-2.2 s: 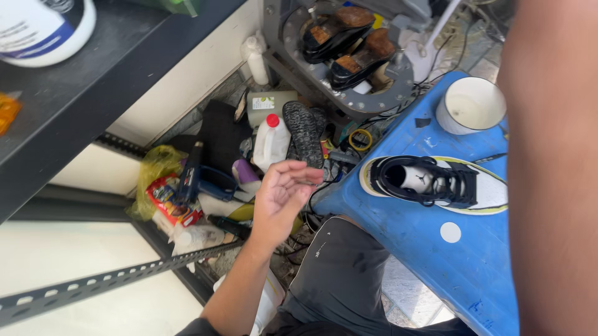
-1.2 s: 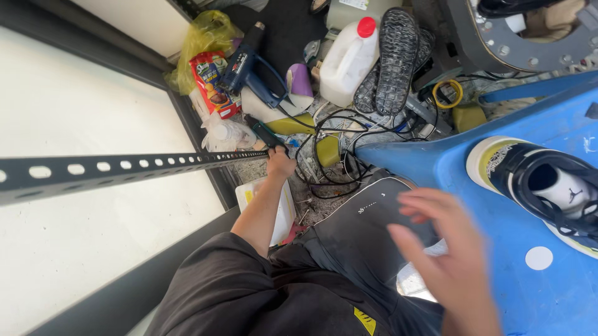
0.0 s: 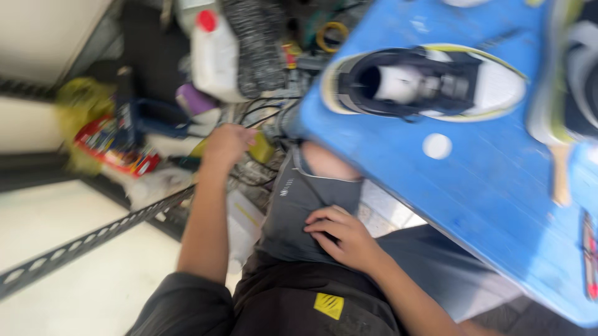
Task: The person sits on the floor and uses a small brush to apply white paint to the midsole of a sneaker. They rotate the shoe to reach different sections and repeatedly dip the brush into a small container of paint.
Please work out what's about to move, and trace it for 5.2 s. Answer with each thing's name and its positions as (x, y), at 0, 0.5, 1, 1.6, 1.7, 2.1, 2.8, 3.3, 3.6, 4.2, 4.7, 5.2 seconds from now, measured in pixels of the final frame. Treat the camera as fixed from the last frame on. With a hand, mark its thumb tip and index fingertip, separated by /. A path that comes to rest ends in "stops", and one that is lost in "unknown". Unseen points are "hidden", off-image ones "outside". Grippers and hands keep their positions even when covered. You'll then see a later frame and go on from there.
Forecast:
thin red paintbrush: hidden outside outside (535, 264) (547, 263) (546, 290) outside outside outside outside outside outside
crumpled white rag: hidden hidden (576, 305) (576, 305) (576, 305) (576, 305) outside outside outside outside outside outside
left hand: (253, 132)/(250, 143) (279, 228)/(281, 223) (435, 262)/(440, 257) (498, 309)/(506, 301) (500, 314)/(503, 305) (541, 308)/(528, 293) outside/(555, 335) outside/(521, 321) outside/(517, 327) outside/(507, 334) outside/(511, 326) outside/(521, 333)
right hand: (315, 236)/(309, 228) (560, 240)/(557, 255) outside (513, 281)/(505, 275) (509, 283)/(510, 283) (488, 281)/(483, 283) (470, 282)/(462, 281) (520, 335)/(516, 327) outside/(534, 331) outside outside outside

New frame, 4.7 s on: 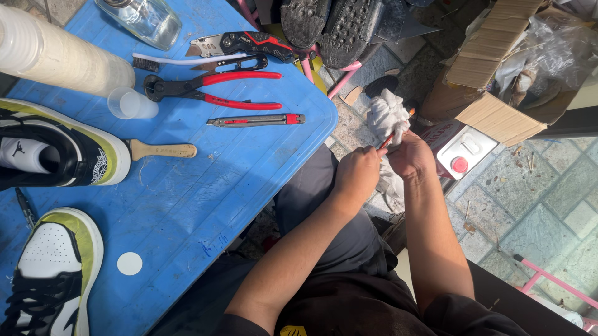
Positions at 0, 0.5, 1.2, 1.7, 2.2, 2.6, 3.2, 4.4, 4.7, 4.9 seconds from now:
black and white sneaker with yellow tape: (54, 280) (54, 280) (54, 280) (54, 280) (54, 280) outside (83, 273) (101, 251) (120, 258) (140, 263)
thin red paintbrush: (391, 137) (397, 126) (387, 122) (360, 143) (284, 158) (309, 133) (189, 139) (200, 130) (204, 135) (207, 137)
crumpled white rag: (387, 116) (434, 107) (373, 122) (347, 143) (340, 140) stops
left hand: (384, 149)/(373, 159) (386, 147)/(375, 156) (383, 134)/(376, 148) (350, 188)/(347, 196) (172, 284)/(158, 280) (103, 281)/(70, 289) (90, 274)/(63, 273) (148, 281)/(133, 288) (196, 287)/(164, 299) (195, 295)/(177, 301)
right hand: (397, 128)/(391, 119) (437, 108)/(426, 100) (392, 127)/(383, 124) (360, 152)/(378, 132) (274, 182)/(270, 151) (308, 136)/(297, 113) (191, 207)/(200, 153) (196, 169)/(202, 153) (193, 170)/(210, 151) (199, 177)/(216, 156)

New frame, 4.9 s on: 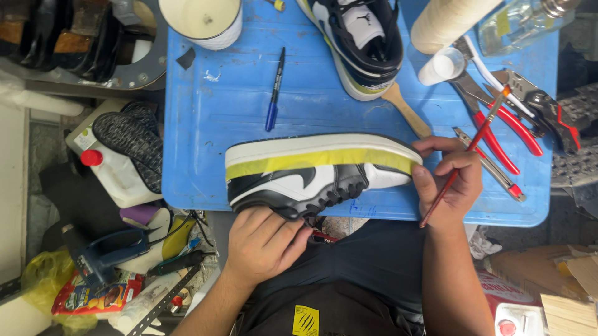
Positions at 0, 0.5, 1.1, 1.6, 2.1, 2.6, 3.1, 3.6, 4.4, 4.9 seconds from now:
black and white sneaker with yellow tape: (320, 173) (322, 177) (320, 181) (274, 173) (187, 138) (196, 129) stops
black and white sneaker with yellow tape: (357, 39) (357, 39) (357, 39) (357, 39) (349, 26) (403, 64) (365, 99) (391, 104) (395, 117) (393, 117)
thin red paintbrush: (464, 157) (461, 156) (463, 158) (481, 163) (385, 66) (511, 111) (506, 154) (508, 163) (500, 177) (492, 157)
left hand: (309, 231)/(299, 221) (236, 198)/(225, 200) (277, 196)/(263, 163) (221, 206)/(227, 167) (127, 170)/(128, 148) (210, 204)/(195, 194) (373, 176)/(343, 116) (374, 176)/(336, 114) (374, 178)/(341, 118) (378, 190)/(346, 127)
right hand: (413, 166)/(441, 169) (412, 168)/(440, 171) (410, 168)/(437, 173) (431, 163)/(449, 168) (351, 91)/(379, 87) (435, 131)/(482, 134) (441, 182)/(480, 185) (470, 180)/(494, 190) (394, 186)/(466, 177) (389, 184)/(450, 175)

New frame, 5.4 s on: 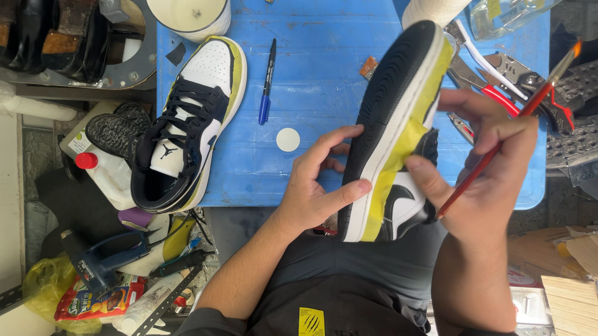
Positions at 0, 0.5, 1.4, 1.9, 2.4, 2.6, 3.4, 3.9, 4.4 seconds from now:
black and white sneaker with yellow tape: (397, 135) (394, 161) (384, 181) (380, 160) (374, 143) (375, 141) (370, 146) (352, 151) (352, 149)
thin red paintbrush: (509, 131) (511, 118) (504, 123) (511, 154) (535, 137) (525, 137) (507, 148) (478, 138) (472, 142)
left hand: (367, 187)/(358, 131) (359, 194)/(362, 142) (349, 201)/(358, 156) (223, 182)/(295, 125) (257, 175)/(269, 120) (260, 172)/(271, 116) (272, 163)/(276, 132) (332, 197)/(302, 159) (367, 200)/(355, 170)
right hand: (407, 162)/(479, 146) (415, 149)/(484, 129) (415, 142)/(484, 125) (485, 106)/(496, 123) (497, 135)/(524, 142) (478, 137)/(515, 138) (423, 163)/(491, 142) (404, 158)/(464, 138) (408, 158)/(462, 136)

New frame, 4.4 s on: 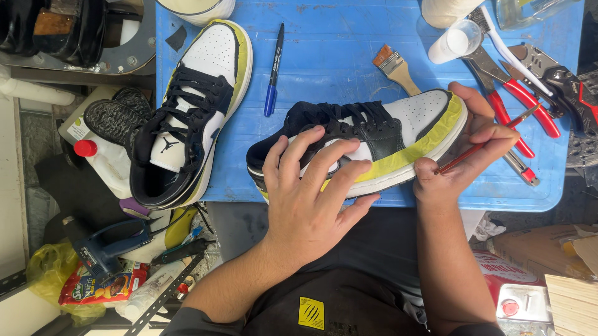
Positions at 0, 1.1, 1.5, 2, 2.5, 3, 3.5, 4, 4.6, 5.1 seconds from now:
black and white sneaker with yellow tape: (360, 147) (357, 150) (359, 150) (366, 144) (331, 98) (332, 112) (332, 108) (341, 112) (353, 119) (357, 116)
thin red paintbrush: (489, 140) (487, 142) (491, 140) (522, 128) outside (573, 82) (547, 56) (572, 65) (529, 116) (521, 122)
left hand: (374, 199)/(361, 168) (374, 196)/(366, 181) (365, 206)/(357, 148) (349, 173)/(324, 142) (335, 136)/(318, 116) (331, 138)/(311, 122) (333, 147)/(309, 119) (339, 127)/(311, 107) (341, 117)/(311, 97) (340, 117)/(313, 94)
right hand: (419, 156)/(477, 133) (414, 155)/(475, 137) (417, 157)/(477, 137) (471, 152)/(487, 140) outside (580, 90)/(581, 84) (524, 44)/(532, 57) outside/(575, 72) (567, 112)/(534, 127) (565, 113)/(536, 132)

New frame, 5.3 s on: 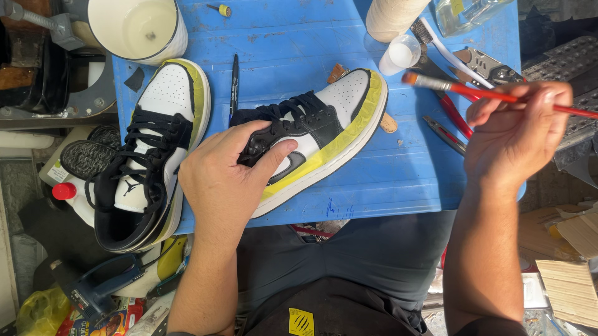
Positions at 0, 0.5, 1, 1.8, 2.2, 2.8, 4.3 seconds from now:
thin red paintbrush: (503, 97) (479, 59) (498, 89) (478, 126) (483, 114) (495, 97) (464, 124)
left hand: (291, 145)/(263, 126) (286, 141)/(256, 123) (279, 129)/(256, 119) (281, 131)/(256, 122) (281, 131)/(257, 122) (282, 131)/(257, 122) (275, 134)/(259, 114)
right hand: (544, 96)/(515, 108) (467, 51)/(466, 62) (550, 93)/(517, 109) (509, 117)/(483, 133) (518, 112)/(493, 124) (535, 94)/(506, 111) (493, 115)/(470, 132)

